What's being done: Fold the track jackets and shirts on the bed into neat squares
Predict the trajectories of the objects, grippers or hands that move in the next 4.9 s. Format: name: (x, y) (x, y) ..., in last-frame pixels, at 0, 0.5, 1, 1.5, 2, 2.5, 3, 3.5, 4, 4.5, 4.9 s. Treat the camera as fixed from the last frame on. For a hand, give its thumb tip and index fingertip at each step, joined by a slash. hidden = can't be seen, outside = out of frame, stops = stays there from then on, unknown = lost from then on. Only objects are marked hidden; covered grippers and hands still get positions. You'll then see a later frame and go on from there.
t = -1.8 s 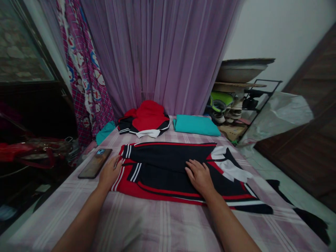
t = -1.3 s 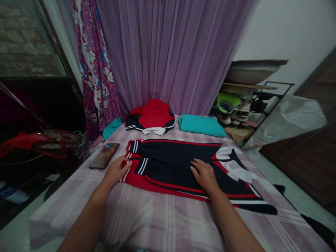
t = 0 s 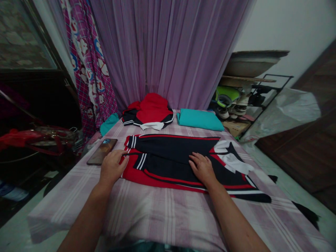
red, navy and white track jacket: (182, 163) (181, 162) (181, 162) (185, 162) (184, 163) (184, 161) (186, 163) (184, 164) (174, 166) (172, 166) (182, 163)
left hand: (129, 157)/(129, 154) (139, 171)/(142, 162) (135, 169)/(139, 168) (146, 166)/(147, 158) (149, 170)/(149, 156) (147, 165)/(147, 157) (123, 150)/(121, 149) (121, 156)/(118, 164) (124, 169)/(117, 173) (124, 174)/(118, 177) (137, 161)/(136, 158)
right hand: (191, 160)/(188, 156) (172, 181)/(170, 172) (173, 181)/(169, 180) (169, 182)/(165, 168) (172, 171)/(172, 156) (171, 175)/(172, 163) (179, 168)/(175, 161) (174, 159)/(170, 155) (135, 136)/(134, 133) (133, 140)/(131, 138) (157, 127)/(154, 124)

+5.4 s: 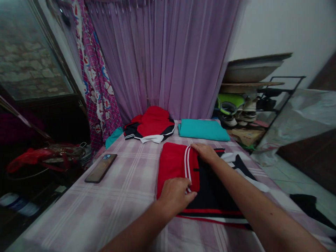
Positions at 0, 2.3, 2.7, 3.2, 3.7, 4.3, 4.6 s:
red, navy and white track jacket: (202, 182) (188, 171) (163, 178) (190, 171) (187, 169) (184, 173) (186, 174)
left hand: (196, 194)/(192, 189) (160, 144)/(157, 145) (126, 153)/(127, 152) (178, 145)/(172, 142) (172, 151)/(168, 150) (179, 156)/(176, 150) (173, 158)/(168, 151)
right hand: (196, 150)/(190, 147) (164, 195)/(162, 178) (162, 215)/(154, 192) (224, 178)/(227, 174) (216, 169)/(225, 160) (184, 160)/(185, 151) (204, 167)/(205, 159)

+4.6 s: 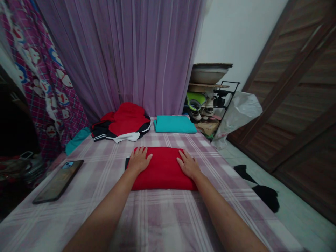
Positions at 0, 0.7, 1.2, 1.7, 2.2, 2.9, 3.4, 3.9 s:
red, navy and white track jacket: (163, 168) (159, 167) (167, 126) (174, 121) (176, 123) stops
red, navy and white track jacket: (128, 121) (128, 121) (128, 121) (128, 121) (128, 121) (130, 122) (131, 124) (133, 134)
left hand: (149, 155)/(145, 149) (135, 163)/(131, 154) (147, 121)/(147, 111) (158, 130)/(156, 124) (153, 143)/(156, 142) (121, 140)/(121, 138) (125, 148)/(128, 148) (135, 166)/(138, 168)
right hand: (177, 159)/(178, 151) (183, 164)/(184, 162) (189, 120)/(190, 119) (180, 125)/(183, 120) (173, 141)/(175, 135) (176, 148)/(174, 147) (176, 147)/(174, 146) (151, 176)/(145, 159)

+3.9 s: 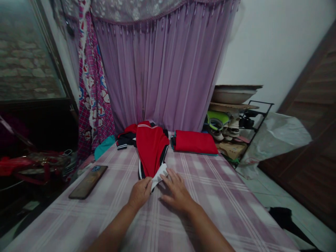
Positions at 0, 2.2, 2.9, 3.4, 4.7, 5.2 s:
red, navy and white track jacket: (152, 148) (175, 166) (156, 182) (154, 167) (160, 169) (161, 167)
left hand: (151, 182)/(154, 184) (143, 166)/(144, 162) (93, 158)/(96, 158) (127, 132)/(124, 127) (153, 119)/(150, 109) (135, 187)/(141, 179)
right hand: (165, 196)/(161, 176) (210, 190)/(212, 182) (221, 193)/(215, 188) unknown

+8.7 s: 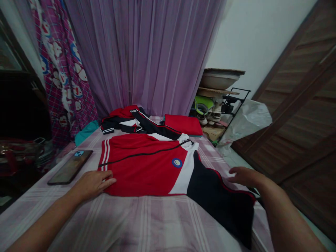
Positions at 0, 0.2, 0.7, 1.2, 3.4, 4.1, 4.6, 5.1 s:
red, navy and white track jacket: (152, 162) (152, 162) (150, 164) (149, 160) (153, 149) (155, 154) (156, 160) (158, 161)
left hand: (114, 177)/(110, 181) (113, 160)/(112, 163) (119, 139)/(115, 139) (121, 134)/(117, 131) (116, 158)/(113, 158) (104, 159)/(104, 158) unknown
right hand: (227, 179)/(229, 178) (200, 152)/(201, 150) (174, 127)/(175, 128) (174, 129)/(179, 121) (203, 144)/(204, 148) (208, 160)/(209, 161) (207, 165)/(208, 160) (205, 152)/(204, 152)

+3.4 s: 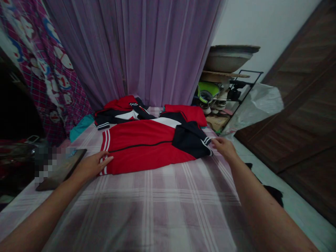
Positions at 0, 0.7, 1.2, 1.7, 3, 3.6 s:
red, navy and white track jacket: (152, 145) (155, 151) (156, 156) (158, 158) (155, 156) (158, 158)
left hand: (111, 157)/(109, 156) (96, 159)/(97, 158) unknown
right hand: (208, 137)/(208, 142) (213, 154)/(214, 155) (212, 160)/(213, 154) (210, 145)/(207, 145) (213, 169)/(207, 157) (216, 178)/(204, 170)

